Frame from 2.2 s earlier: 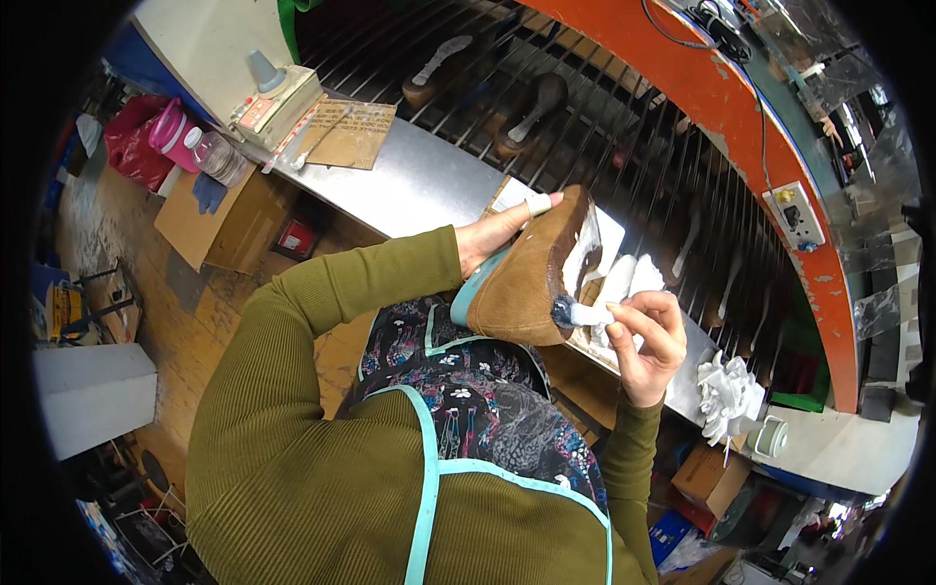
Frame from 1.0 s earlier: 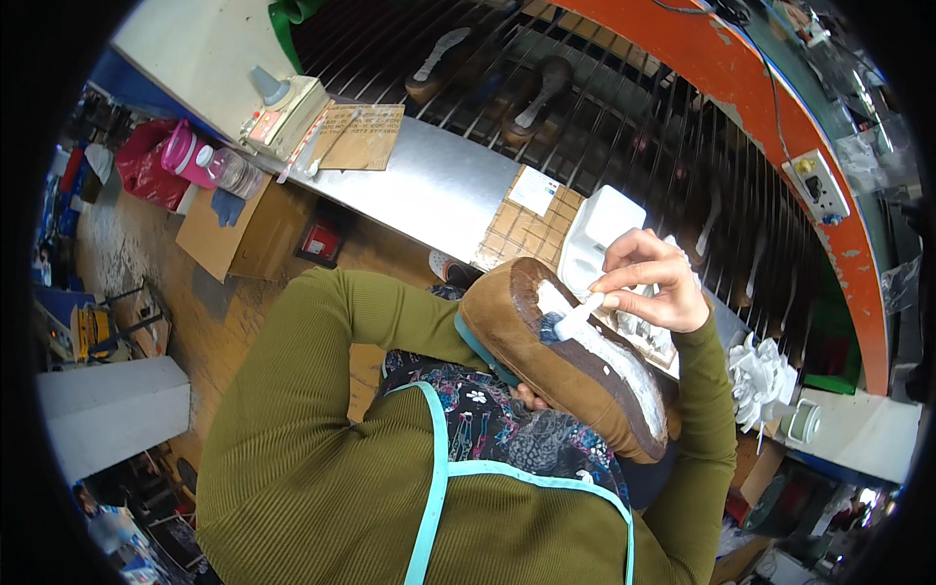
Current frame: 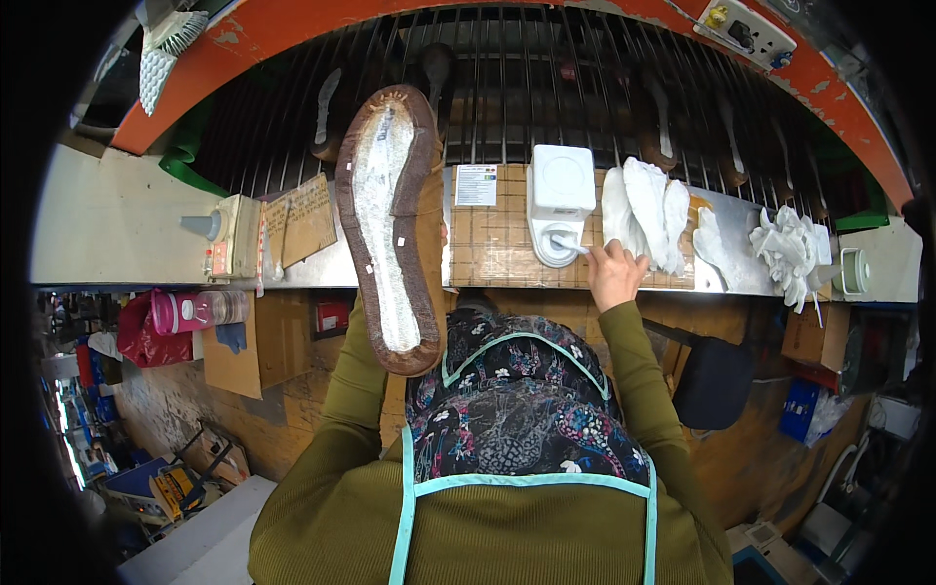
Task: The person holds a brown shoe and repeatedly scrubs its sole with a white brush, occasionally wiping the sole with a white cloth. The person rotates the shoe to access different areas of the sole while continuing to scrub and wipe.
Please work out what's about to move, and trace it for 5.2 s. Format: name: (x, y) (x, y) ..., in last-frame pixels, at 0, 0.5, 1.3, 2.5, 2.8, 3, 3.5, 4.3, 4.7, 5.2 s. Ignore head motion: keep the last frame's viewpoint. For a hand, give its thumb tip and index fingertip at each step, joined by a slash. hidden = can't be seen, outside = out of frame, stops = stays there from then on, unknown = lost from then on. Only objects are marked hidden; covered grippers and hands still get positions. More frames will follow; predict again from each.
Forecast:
brown suede shoe on a blue last: (390, 227) (465, 228) (480, 229) (348, 250) (339, 249) (344, 244) (358, 239) (400, 257) (393, 245) (481, 196)
white brush with dark bristles: (573, 247) (552, 180) (531, 133) (595, 274) stops
white sole-shaped cloth piece: hidden hidden hidden hidden hidden hidden hidden (663, 211) (675, 220) (660, 377)
left hand: (431, 239)/(424, 234) (403, 192)/(464, 178) (414, 187)/(483, 167) (327, 241)/(366, 222) (322, 245)/(357, 225) (326, 242)/(360, 222) (352, 237)/(383, 220) (360, 249)/(401, 228) (355, 240)/(399, 213) (415, 171)/(472, 145)
right hand: (590, 253)/(595, 255) (584, 206)/(586, 195) (569, 155)/(574, 146) (682, 226)/(682, 228) (672, 198)/(676, 200) (631, 180)/(641, 177) (638, 187)/(645, 179) (644, 193)/(648, 176) (652, 229)/(653, 219) (650, 382)/(655, 366)

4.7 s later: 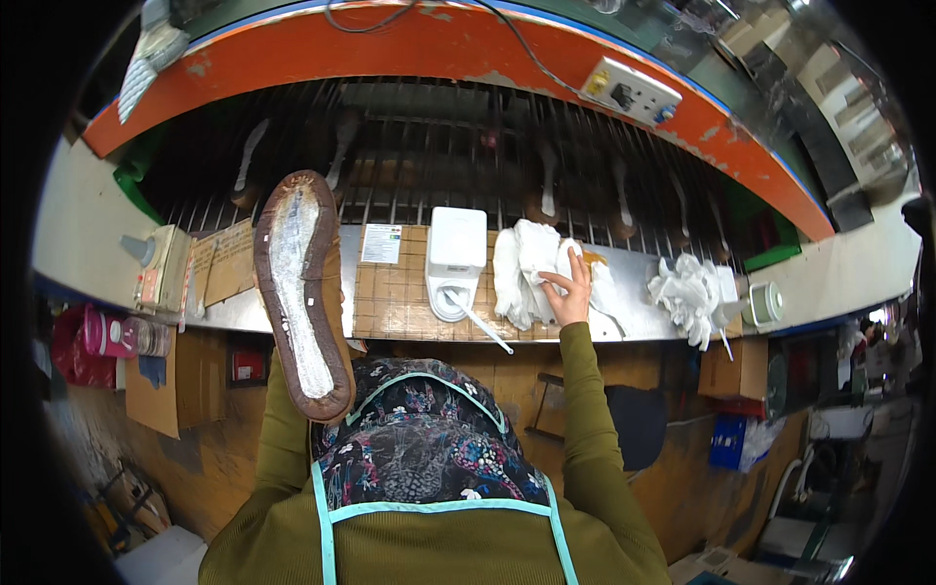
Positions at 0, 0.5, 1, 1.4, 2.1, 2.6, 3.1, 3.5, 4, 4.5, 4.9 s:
brown suede shoe on a blue last: (303, 294) (378, 248) (442, 262) (425, 267) (419, 270) (406, 274) (364, 286) (358, 289) (393, 274) (402, 263) (411, 261)
white brush with dark bristles: (480, 322) (480, 322) (480, 322) (480, 322) hidden hidden (470, 309) (472, 308) (461, 253) (401, 302) (419, 223)
white sole-shaped cloth piece: (567, 275) (532, 396) (465, 258) (441, 238) (430, 232) (420, 249) (365, 249) (358, 254) (407, 251) (421, 229) (429, 240)
left hand: (269, 285)/(310, 264) (323, 225)/(376, 205) (355, 232)/(441, 213) (342, 242)/(421, 220) (343, 234)/(418, 213) (326, 241)/(399, 220) (307, 270)/(373, 256) (304, 280)/(369, 271) (327, 252)/(384, 247) (327, 235)/(390, 230) (330, 239)/(397, 226)
right hand: (545, 284)/(545, 275) (524, 414)/(526, 399) (445, 247)/(446, 224) (425, 201)/(436, 187) (429, 317)/(410, 295) (431, 370)/(392, 351) (488, 324)/(490, 314) (495, 314)/(495, 314) (483, 276)/(484, 266) (445, 311)/(445, 293) (456, 246)/(461, 233)

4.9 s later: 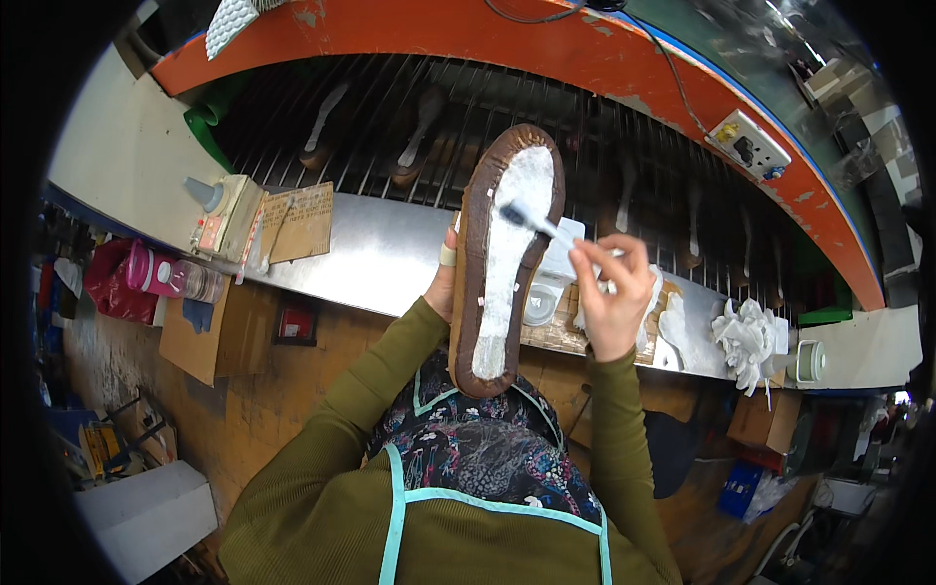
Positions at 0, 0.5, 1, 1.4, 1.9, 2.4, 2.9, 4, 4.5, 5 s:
brown suede shoe on a blue last: (505, 259) (492, 257) (454, 256) (467, 237) (494, 175) (514, 142) (501, 143) stops
brown suede shoe on a blue last: (622, 197) (622, 197) (622, 197) (622, 197) (622, 197) (622, 197) (615, 197) (469, 283) (373, 245) (315, 244)
white brush with dark bristles: (544, 230) (563, 193) (527, 318) (544, 304) (544, 304) (544, 304) (544, 304) hidden (552, 315) (547, 313)
white sole-shaped cloth piece: (510, 237) (492, 239) (456, 238) (466, 226) (478, 195) (490, 164) (502, 134) stops
left hand: (442, 225)/(505, 223) (429, 229)/(490, 223) (399, 238)/(455, 236) (404, 227)/(461, 228) (467, 226)/(467, 209) (414, 325)/(399, 294) (406, 309)/(391, 281) (425, 317)/(473, 281) (335, 325)/(343, 241) (346, 311)/(285, 227)
right hand: (573, 259)/(581, 248) (599, 212)/(604, 205) (547, 341)/(553, 328) (541, 341)/(553, 311) (563, 245)/(549, 243) (541, 165)/(549, 164) (598, 235)/(634, 198) (559, 345)/(545, 265) (549, 324)/(557, 319) (559, 320)/(562, 318)

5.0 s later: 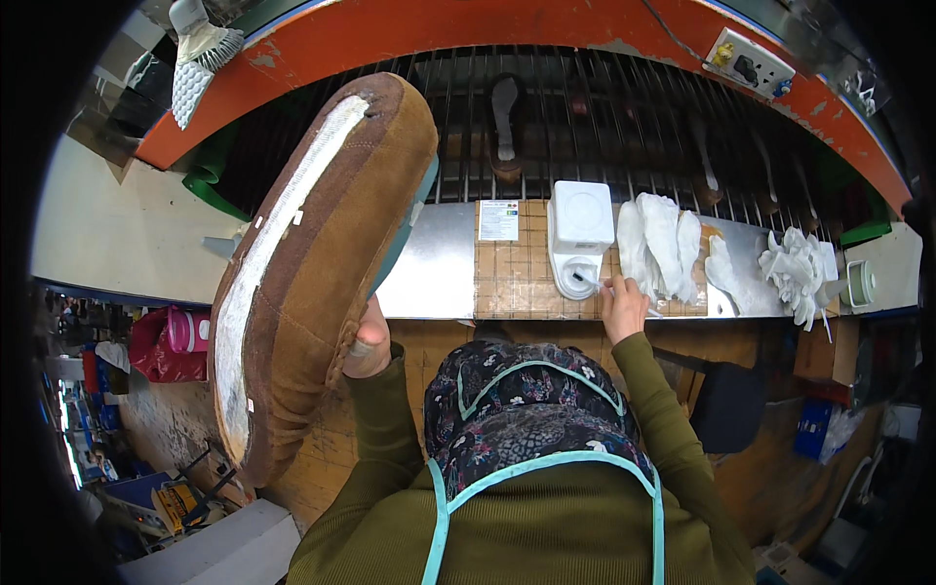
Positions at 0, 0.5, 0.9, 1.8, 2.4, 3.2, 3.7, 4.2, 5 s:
brown suede shoe on a blue last: (319, 278) (320, 276) (473, 247) (498, 254) (502, 247) (484, 257) (485, 257) (487, 251) (487, 232)
white brush with dark bristles: (591, 284) (593, 286) (607, 250) (532, 173) (528, 116) (543, 273) (555, 274) (563, 327) (547, 267)
left hand: (381, 329)/(304, 262) (411, 282)/(314, 253) (492, 256)/(411, 242) (497, 270)/(482, 254) (492, 274)/(478, 255) (491, 251)/(465, 249) (496, 237)/(446, 224) (500, 232)/(449, 212) (499, 220)/(446, 188)
right hand: (605, 288)/(607, 285) (607, 289)/(607, 293) (620, 272)/(620, 270) (573, 206)/(570, 177) (570, 136)/(568, 109) (578, 262)/(575, 240) (589, 273)/(587, 251) (592, 335)/(587, 315) (586, 268)/(580, 249)

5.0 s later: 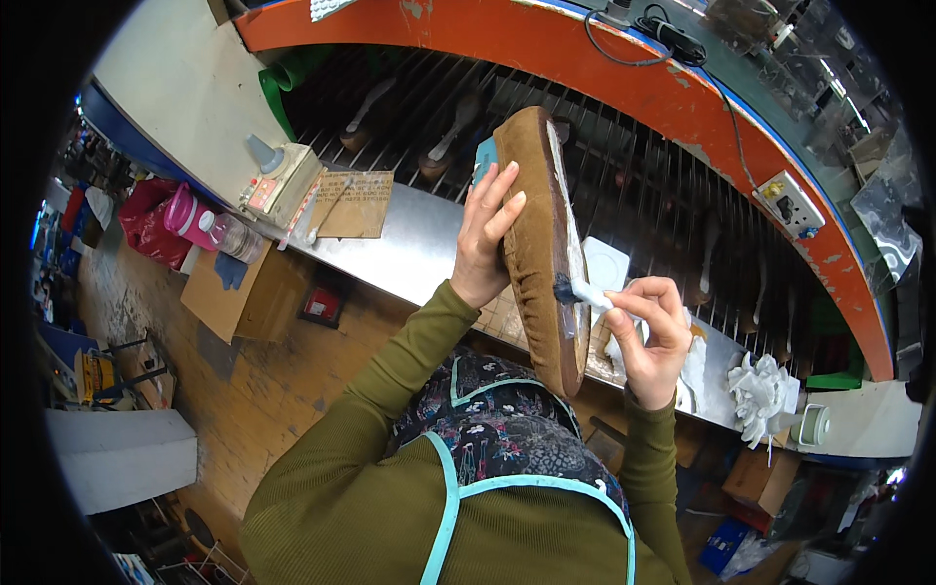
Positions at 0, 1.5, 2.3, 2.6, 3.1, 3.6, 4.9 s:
brown suede shoe on a blue last: (543, 249) (533, 289) (520, 308) (442, 265) (421, 257) (540, 268) (560, 260)
white brush with dark bristles: (588, 294) (543, 256) (621, 291) (590, 341) (579, 335) (623, 277) (620, 186)
left hand: (543, 245)/(526, 198) (543, 364)/(549, 285) (502, 380)/(529, 330) (367, 275)/(420, 214) (385, 215)/(474, 232) (507, 241)/(540, 238) (557, 269)/(562, 214)
right hand: (607, 311)/(610, 294) (553, 263)/(551, 242) (621, 313)/(619, 304) (601, 352)/(603, 353) (595, 341)/(594, 348) (637, 311)/(643, 303) (641, 206)/(645, 193)

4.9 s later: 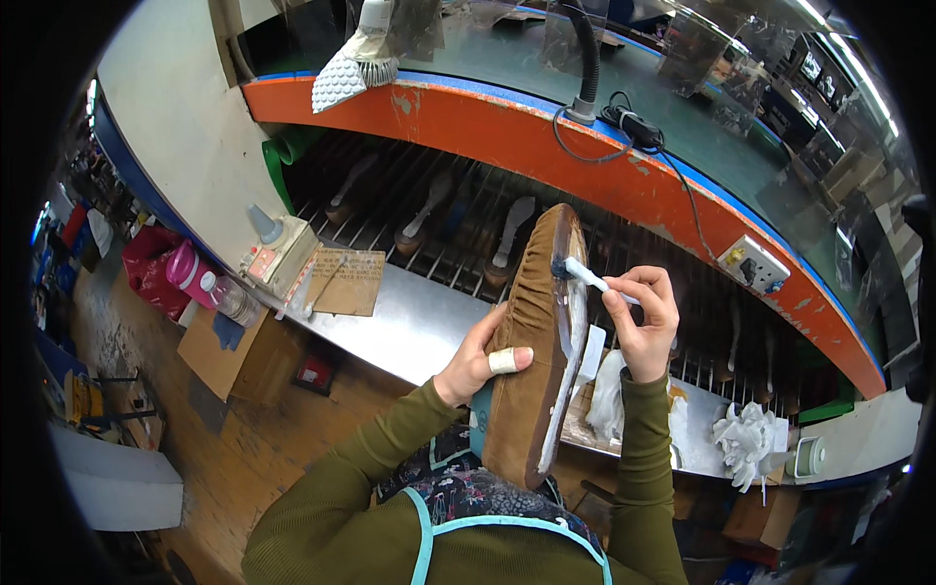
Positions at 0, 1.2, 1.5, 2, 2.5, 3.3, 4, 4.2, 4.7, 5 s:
brown suede shoe on a blue last: (534, 345) (529, 346) (518, 345) (517, 354) (513, 346) (516, 340) (532, 375) (533, 391) (525, 442) (524, 462)
white brush with dark bristles: (586, 275) (583, 336) (566, 397) (559, 363) (556, 373) (569, 420) (587, 412) (585, 415) (556, 425) (530, 429)
left hand: (529, 355)/(536, 302) (511, 331)/(527, 308) (501, 330)/(510, 307) (508, 350)/(507, 315) (506, 344)/(506, 305) (512, 307)/(519, 293) (537, 313)/(559, 330) (542, 328)/(567, 349) (546, 466)/(568, 435) (538, 459)/(568, 453)
right hand: (605, 292)/(609, 280) (597, 361)/(599, 353) (578, 415)/(577, 407) (577, 387)/(581, 377) (575, 389)/(576, 374) (583, 432)/(584, 419) (597, 419)/(598, 404) (591, 417)/(592, 401) (561, 418)/(552, 402) (543, 418)/(530, 405)

